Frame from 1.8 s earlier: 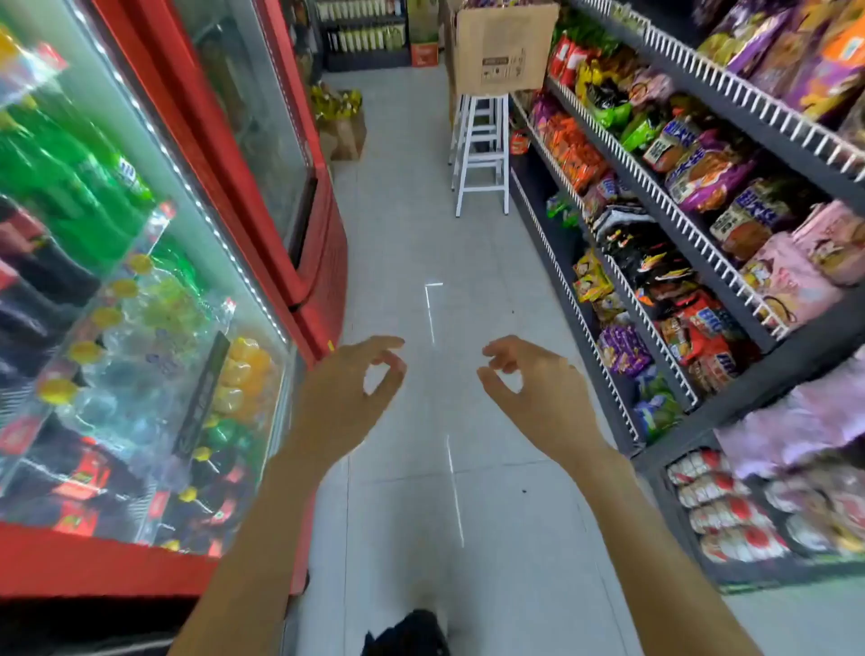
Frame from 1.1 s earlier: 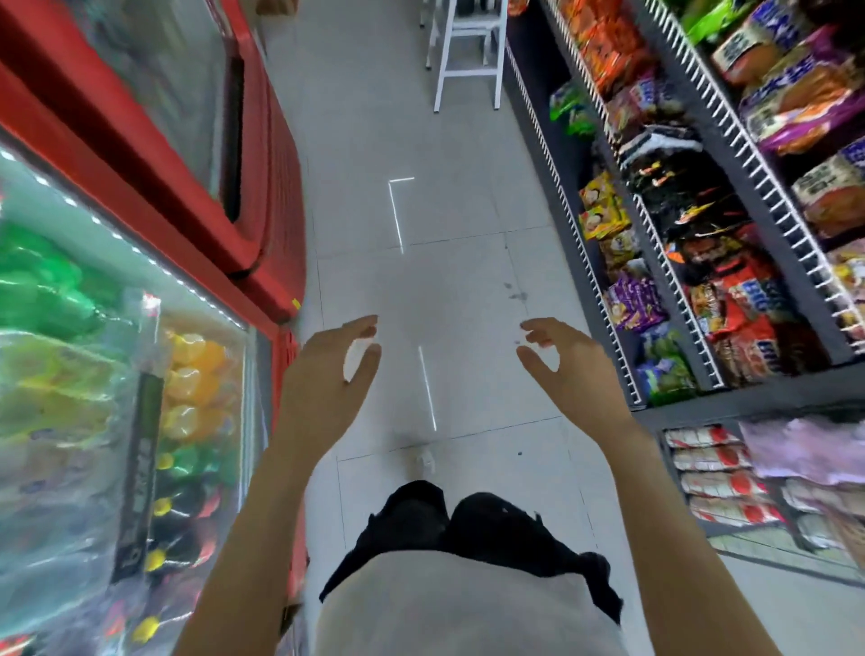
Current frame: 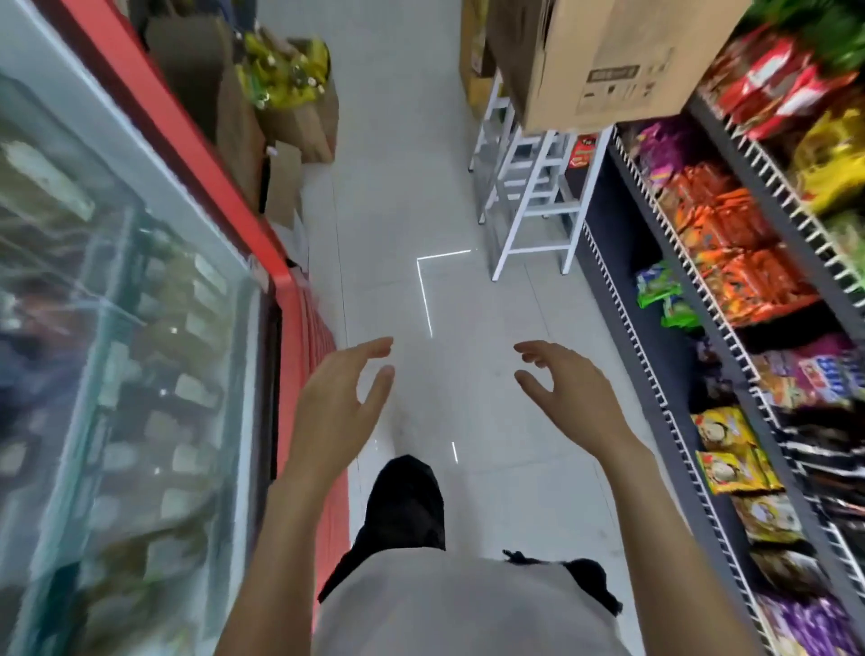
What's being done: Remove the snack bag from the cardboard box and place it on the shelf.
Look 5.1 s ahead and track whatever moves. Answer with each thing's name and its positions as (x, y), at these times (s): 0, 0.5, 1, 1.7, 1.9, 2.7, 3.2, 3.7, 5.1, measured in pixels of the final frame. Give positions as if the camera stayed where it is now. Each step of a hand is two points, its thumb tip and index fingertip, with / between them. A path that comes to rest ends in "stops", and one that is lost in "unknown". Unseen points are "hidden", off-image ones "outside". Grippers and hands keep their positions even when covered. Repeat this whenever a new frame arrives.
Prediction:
left hand: (390, 365)/(392, 336) (359, 126)/(360, 132) outside outside outside outside outside outside outside
right hand: (518, 371)/(515, 347) (461, 145)/(464, 136) outside outside outside outside outside outside outside

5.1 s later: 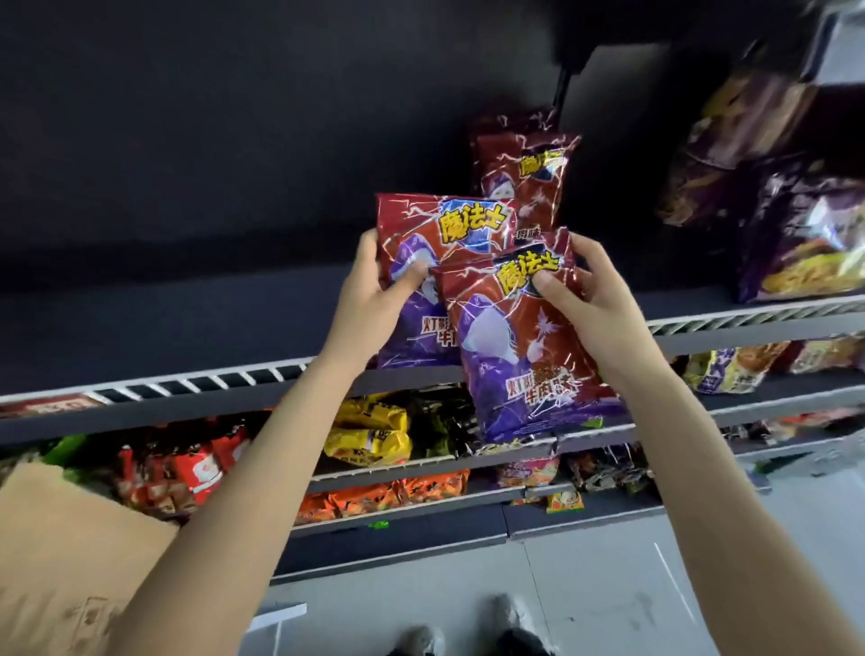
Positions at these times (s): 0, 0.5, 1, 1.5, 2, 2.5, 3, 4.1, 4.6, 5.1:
red and purple snack bag: (432, 271) (480, 216) (501, 180) (523, 168) stops
red and purple snack bag: (520, 338) (554, 229) (544, 240) (556, 199) stops
red and purple snack bag: hidden hidden hidden hidden outside outside outside (390, 351) (514, 257) (553, 258)
red and purple snack bag: hidden hidden hidden hidden outside outside outside (514, 264) (579, 245) (564, 199)
left hand: (427, 256)/(409, 230) (479, 209)/(480, 187) (479, 199)/(448, 186) (355, 365)/(356, 365) outside outside outside (342, 293)/(343, 296) (506, 196)/(480, 205) (515, 253)/(469, 225)
right hand: (537, 272)/(552, 237) (573, 179)/(593, 154) (564, 213)/(590, 169) (389, 337)/(384, 340) outside outside outside (537, 287)/(562, 222) (580, 252)/(611, 205) (568, 274)/(562, 235)

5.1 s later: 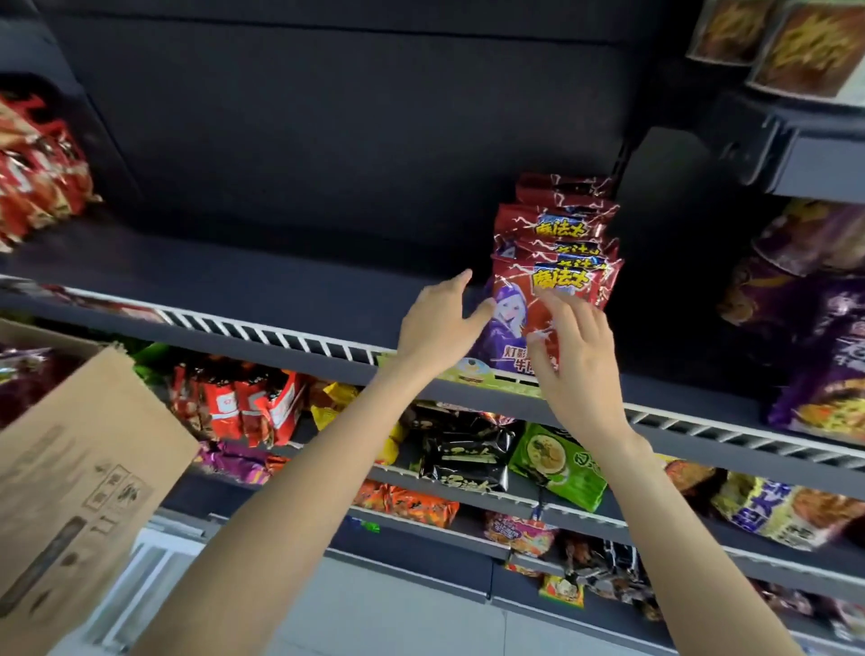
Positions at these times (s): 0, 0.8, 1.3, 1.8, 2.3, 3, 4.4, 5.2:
red and purple snack bag: hidden outside outside outside outside (378, 237) (474, 226) (474, 226)
red and purple snack bag: hidden outside outside outside (31, 269) (424, 207) hidden hidden
left hand: (494, 297)/(468, 263) outside outside outside outside (357, 211)/(347, 193) (90, 361)/(116, 360) outside
right hand: (537, 330)/(540, 292) outside outside outside (81, 271)/(98, 252) (438, 199)/(446, 185) (175, 339)/(164, 340) outside/(27, 344)

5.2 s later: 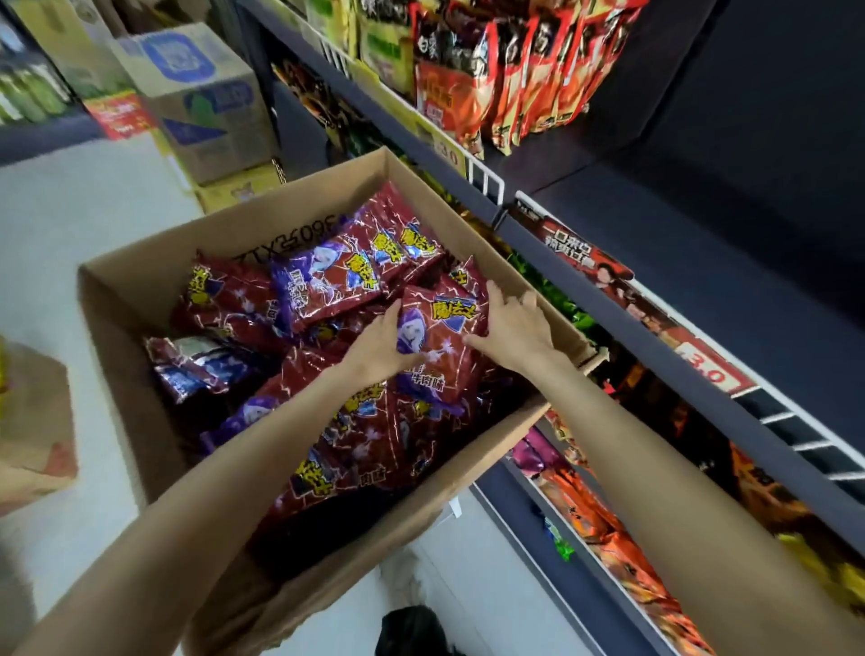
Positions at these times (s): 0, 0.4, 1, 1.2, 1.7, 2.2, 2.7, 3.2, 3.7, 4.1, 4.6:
red and purple snack bag: (439, 338) (431, 338) (592, 250) outside outside outside outside stops
red and purple snack bag: (466, 284) (471, 298) (746, 315) outside outside outside outside stops
red and purple snack bag: (328, 277) (328, 277) (328, 277) (328, 277) (328, 277) (328, 277) (328, 277) (328, 277) (336, 271) (353, 306) (355, 295)
red and purple snack bag: hidden hidden hidden hidden hidden hidden hidden (517, 323) (449, 296) (429, 298) (433, 305)
left hand: (435, 358)/(397, 298) (438, 350)/(396, 290) (574, 263)/(524, 172) (819, 298)/(833, 196) outside outside outside (479, 353)/(486, 335) (339, 285)/(332, 258) (350, 297)/(334, 249) (357, 289)/(344, 245)
right hand: (460, 333)/(494, 278) (458, 350)/(471, 296) (833, 314)/(814, 323) outside outside outside outside (626, 370)/(607, 350) (460, 321)/(489, 274) (433, 315)/(450, 278) (441, 293)/(451, 287)

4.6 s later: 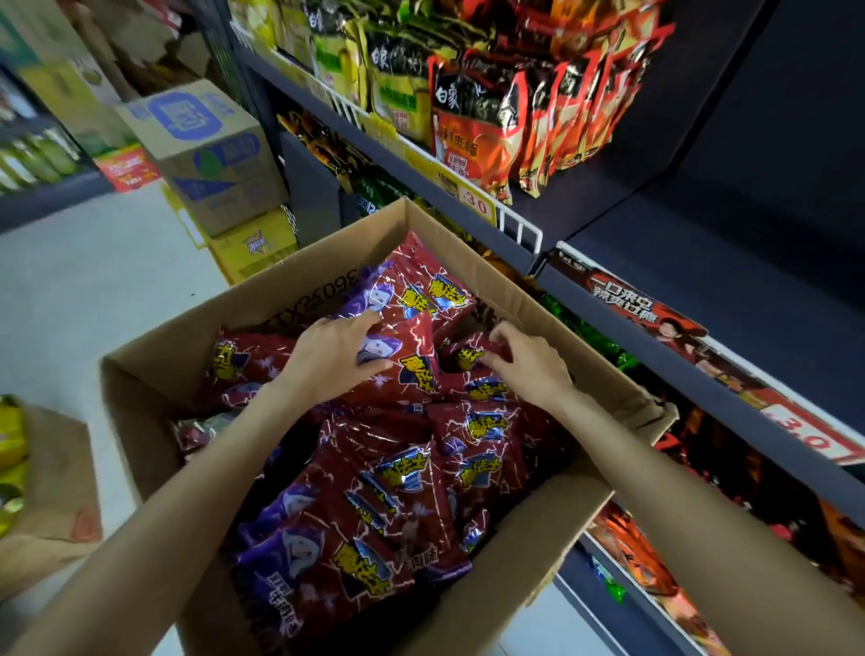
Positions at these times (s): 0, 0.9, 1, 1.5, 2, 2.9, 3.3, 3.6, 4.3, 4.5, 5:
red and purple snack bag: (389, 358) outside outside outside outside hidden hidden hidden hidden hidden hidden
red and purple snack bag: (473, 363) outside outside outside outside stops
red and purple snack bag: (331, 555) (331, 555) (331, 555) (331, 555) (331, 555) (331, 555) (331, 555) (331, 555) (326, 565) (334, 546) (495, 526)
red and purple snack bag: (399, 480) (399, 480) (399, 480) (399, 480) (399, 480) (399, 480) (399, 480) (399, 480) (369, 476) (375, 459) (720, 575)
left hand: (392, 354)/(375, 307) outside outside outside outside (559, 628)/(556, 568) (337, 525)/(342, 462) (337, 537)/(348, 453) (311, 577)/(327, 494) (301, 560)/(313, 478) (495, 563)/(474, 433)
right hand: (481, 350)/(490, 341) outside outside unknown

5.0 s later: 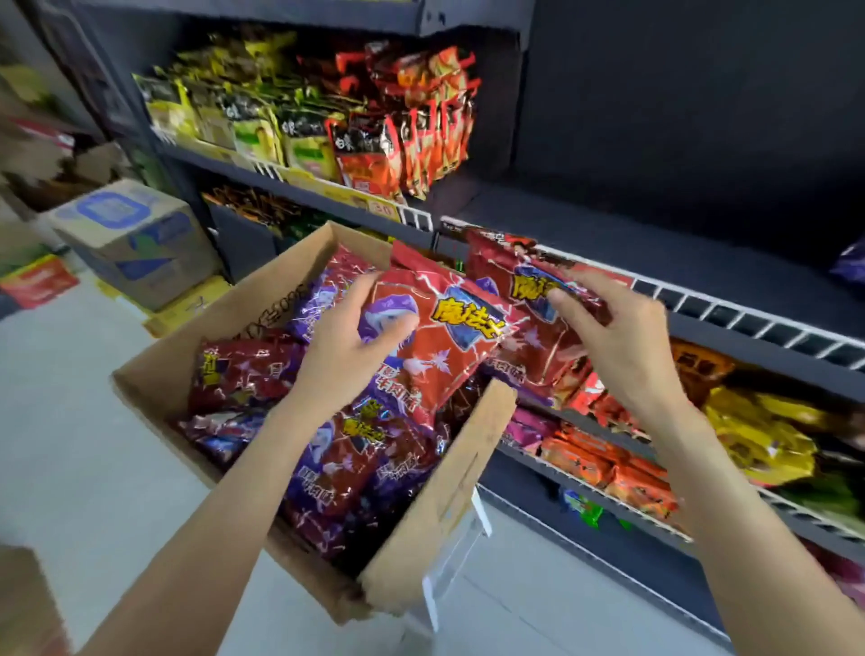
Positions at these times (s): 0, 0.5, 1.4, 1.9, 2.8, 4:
red and purple snack bag: (426, 331) (728, 366) outside outside outside hidden
red and purple snack bag: (534, 311) outside outside outside outside hidden
left hand: (418, 312)/(400, 281) (776, 333)/(722, 310) outside outside outside (334, 442)/(326, 388)
right hand: (553, 290)/(552, 267) outside outside outside outside (398, 401)/(378, 371)

